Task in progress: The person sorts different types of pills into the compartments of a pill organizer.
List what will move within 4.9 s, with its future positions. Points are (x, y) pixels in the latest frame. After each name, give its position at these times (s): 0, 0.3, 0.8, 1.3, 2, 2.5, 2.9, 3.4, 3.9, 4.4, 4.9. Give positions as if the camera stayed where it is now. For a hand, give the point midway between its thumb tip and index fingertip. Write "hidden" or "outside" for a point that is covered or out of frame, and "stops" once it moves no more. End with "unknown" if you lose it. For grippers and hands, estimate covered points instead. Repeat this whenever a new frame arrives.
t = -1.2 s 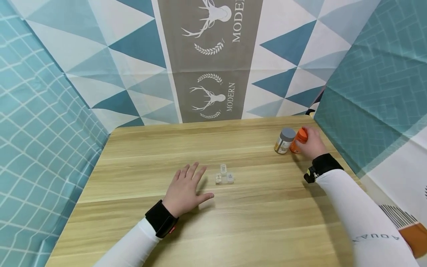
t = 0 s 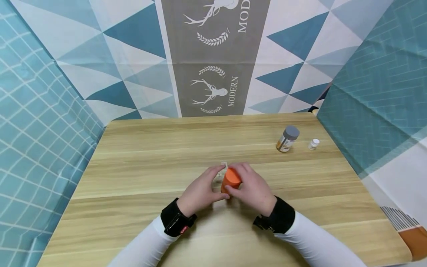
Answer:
orange bottle cap: (233, 177) (223, 178) (223, 179) (224, 179) (225, 183) stops
right hand: (225, 179) (214, 181) (215, 182) (217, 183) stops

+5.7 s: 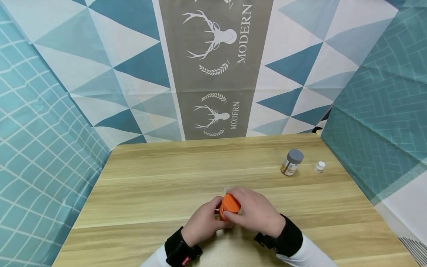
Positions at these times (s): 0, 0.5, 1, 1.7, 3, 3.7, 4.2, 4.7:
orange pill bottle: (225, 213) (229, 213) (230, 213) (213, 201) (222, 199) (225, 198) stops
orange bottle cap: (232, 203) (254, 184) stops
left hand: (230, 216) (229, 217) (230, 217) (214, 203) (218, 202) (219, 199) stops
right hand: (222, 205) (250, 188) (250, 190) (230, 201) stops

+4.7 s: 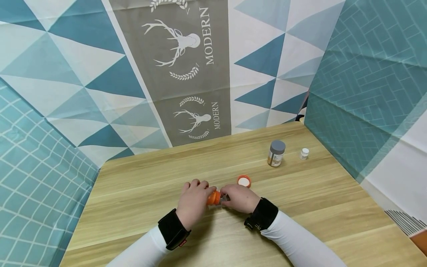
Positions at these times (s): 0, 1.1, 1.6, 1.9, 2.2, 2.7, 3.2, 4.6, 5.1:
orange pill bottle: (213, 198) (211, 198) (201, 196) (192, 200) (191, 201) (194, 208) (193, 211) (197, 215) (197, 216)
left hand: (206, 197) (203, 196) (198, 198) (189, 202) (189, 205) (191, 212) (190, 215) (194, 218) (196, 219)
right hand: (217, 204) (216, 203) (224, 173) (242, 152) (244, 158) (242, 165) (246, 161) (216, 191) (208, 202)

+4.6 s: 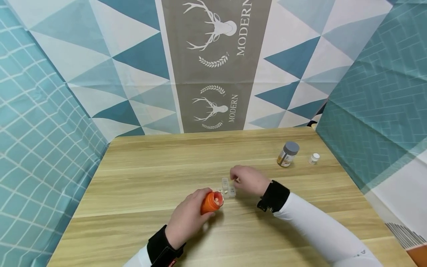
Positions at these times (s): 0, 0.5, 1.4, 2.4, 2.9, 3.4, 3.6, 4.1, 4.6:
orange pill bottle: (212, 202) (213, 204) (222, 204) (223, 204) (223, 205) stops
orange bottle cap: (253, 177) (253, 177) (250, 179) (227, 194) (225, 197) stops
left hand: (209, 205) (211, 206) (220, 207) (223, 202) (222, 203) (223, 203) stops
right hand: (231, 182) (221, 192) (246, 181) (226, 202) (219, 203) (217, 192) (219, 198) stops

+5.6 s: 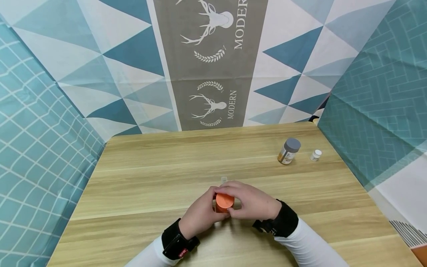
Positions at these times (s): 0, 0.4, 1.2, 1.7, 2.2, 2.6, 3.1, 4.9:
orange pill bottle: (223, 209) (223, 209) (222, 209) (224, 210) (223, 209) (222, 209) (222, 209) (303, 156)
orange bottle cap: (225, 200) (225, 198) (225, 199) (225, 201) (225, 200) (225, 199) (225, 200) (309, 146)
left hand: (224, 205) (223, 207) (224, 206) (224, 204) (224, 206) (224, 206) (224, 205) (212, 196)
right hand: (217, 202) (216, 203) (217, 205) (218, 201) (217, 202) (217, 203) (217, 204) (299, 147)

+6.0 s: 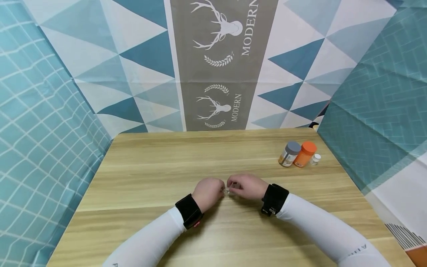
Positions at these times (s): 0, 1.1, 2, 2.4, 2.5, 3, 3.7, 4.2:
left hand: (219, 196) (221, 190) (225, 195) (225, 193) (225, 193) (225, 193) (225, 192) (211, 186)
right hand: (225, 190) (228, 191) (230, 193) (230, 182) (230, 182) (230, 181) (279, 153) (317, 153)

